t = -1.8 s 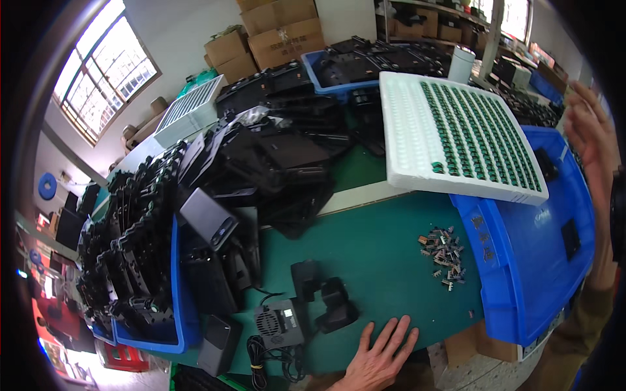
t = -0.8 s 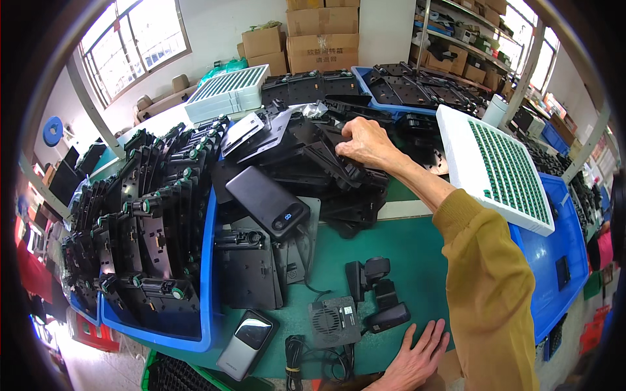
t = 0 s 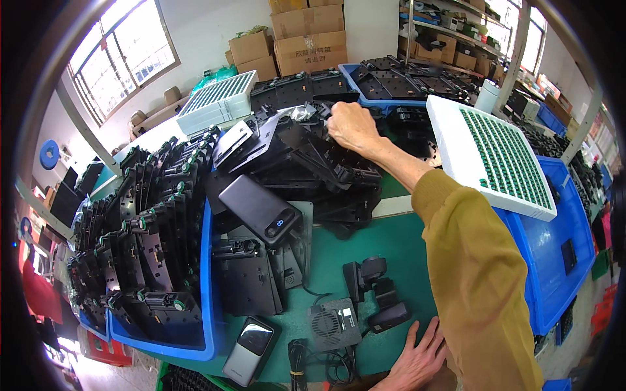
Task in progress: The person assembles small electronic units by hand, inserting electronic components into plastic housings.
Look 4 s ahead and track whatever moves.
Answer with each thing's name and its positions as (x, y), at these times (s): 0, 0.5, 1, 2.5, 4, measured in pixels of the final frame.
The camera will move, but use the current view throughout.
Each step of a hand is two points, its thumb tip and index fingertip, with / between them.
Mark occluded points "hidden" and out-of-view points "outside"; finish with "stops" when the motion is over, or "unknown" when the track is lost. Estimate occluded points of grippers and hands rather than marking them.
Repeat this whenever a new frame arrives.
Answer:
black plastic housing plate: (344, 147) (402, 137) (443, 300) (432, 303) (431, 302)
round green circuit component: (490, 183) (490, 183) (490, 183) (490, 183) (474, 178)
left hand: (433, 361)/(443, 339) (427, 354)/(445, 327) (425, 354)/(429, 344) (423, 347)/(431, 326) (428, 345)/(432, 325)
right hand: (333, 125)/(338, 125) (428, 130)/(425, 117) (476, 289)/(465, 282) (468, 265)/(467, 256) (483, 176)/(475, 169)

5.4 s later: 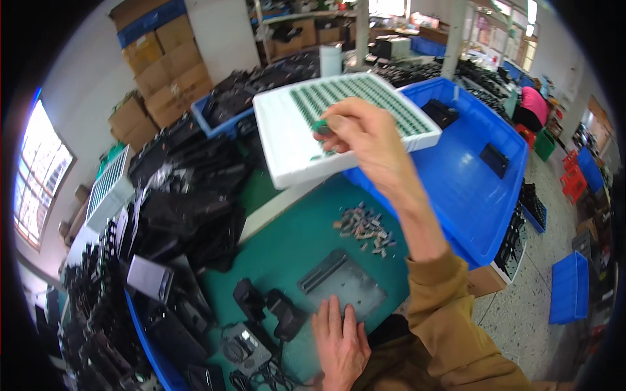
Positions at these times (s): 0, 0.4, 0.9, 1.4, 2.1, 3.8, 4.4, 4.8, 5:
round green circuit component: (321, 126) (343, 250) (339, 252) stops
small metal slide switch: hidden hidden hidden hidden hidden hidden (342, 227) (344, 226) (351, 241)
right hand: (330, 123)/(322, 126) (349, 248)/(337, 245) (347, 258)/(338, 246) (345, 259)/(337, 249) (347, 256)/(339, 247) (339, 257)/(337, 250) (342, 221)/(341, 218) (347, 224)/(338, 221) (356, 241)/(347, 238)

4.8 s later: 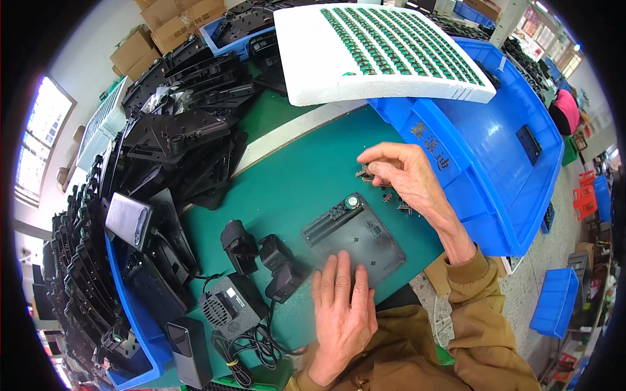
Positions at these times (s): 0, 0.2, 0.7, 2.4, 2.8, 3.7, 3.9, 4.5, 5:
black plastic housing plate: (353, 240) (353, 239) (350, 239) hidden (355, 239) (356, 238) (357, 237) (389, 264) (507, 171)
round green circuit component: (352, 201) (352, 201) (352, 201) (352, 201) (352, 201) (353, 201) (355, 200) (478, 164) (561, 141)
small metal slide switch: (367, 169) (373, 189) (383, 215) (377, 231) (377, 232) (377, 231) (379, 228) (481, 204) (550, 184)
right hand: (371, 167)/(360, 162) (379, 190)/(368, 184) (389, 216)/(380, 208) (380, 238)/(371, 226) (382, 240)/(373, 226) (366, 213)/(346, 192) (368, 211)/(349, 192) (431, 235)/(418, 213) (555, 155)/(553, 125)

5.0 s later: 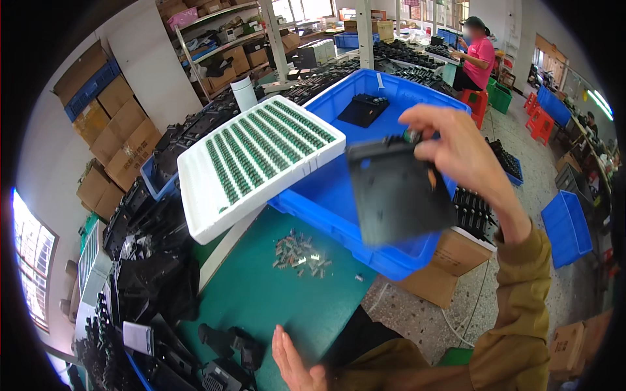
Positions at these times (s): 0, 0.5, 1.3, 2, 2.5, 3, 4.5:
black plastic housing plate: (399, 191) (375, 116) (363, 124) (348, 114) stops
black plastic housing plate: (147, 279) (147, 279) (147, 279) (147, 279) (147, 279) (160, 278) (300, 314)
left hand: (325, 364)/(285, 333) (327, 364)/(296, 339) (334, 365)/(304, 346) (350, 345)/(320, 325) (351, 336)/(321, 317) (352, 337)/(320, 319) (328, 345)/(301, 328)
right hand: (420, 150)/(405, 125) (392, 98)/(392, 91) (377, 112)/(377, 102) (292, 78)/(279, 63) (178, 276)/(158, 266) (178, 295)/(168, 276) (311, 299)/(308, 289)

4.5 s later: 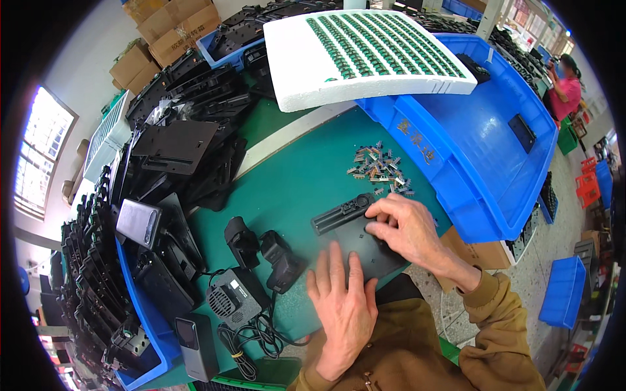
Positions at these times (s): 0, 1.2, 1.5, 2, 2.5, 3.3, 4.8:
round green circuit component: (332, 79) (337, 85) (334, 84) (347, 127) (358, 199) (357, 206) (354, 198)
right hand: (371, 226)/(371, 213) (341, 84)/(336, 83) (339, 85)/(341, 86) (355, 113)/(339, 108) (363, 201)/(352, 193) (361, 212)/(355, 198) (366, 200)/(357, 189)

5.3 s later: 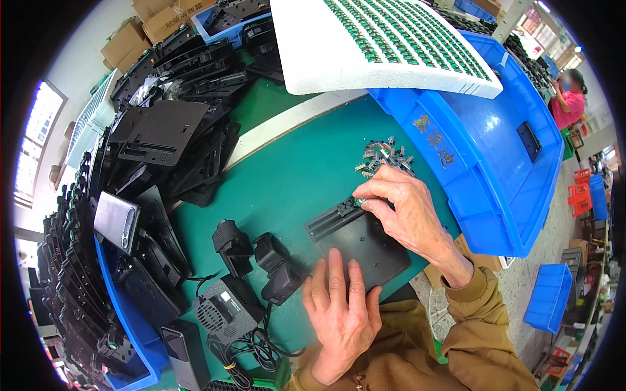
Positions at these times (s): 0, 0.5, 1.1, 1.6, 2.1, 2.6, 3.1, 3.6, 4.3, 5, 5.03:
small metal slide switch: hidden hidden (380, 187) (401, 212) (417, 220) (397, 236) (393, 237) (386, 235) (381, 234) (384, 229) (384, 229)
right hand: (367, 204)/(361, 196) (384, 181)/(379, 171) (389, 189)/(387, 186) (405, 225)/(400, 213) (426, 226)/(425, 215) (402, 241)/(389, 228) (398, 241)/(387, 228) (395, 239)/(389, 231) (388, 239)/(382, 228) (391, 236)/(380, 224) (390, 236)/(380, 223)

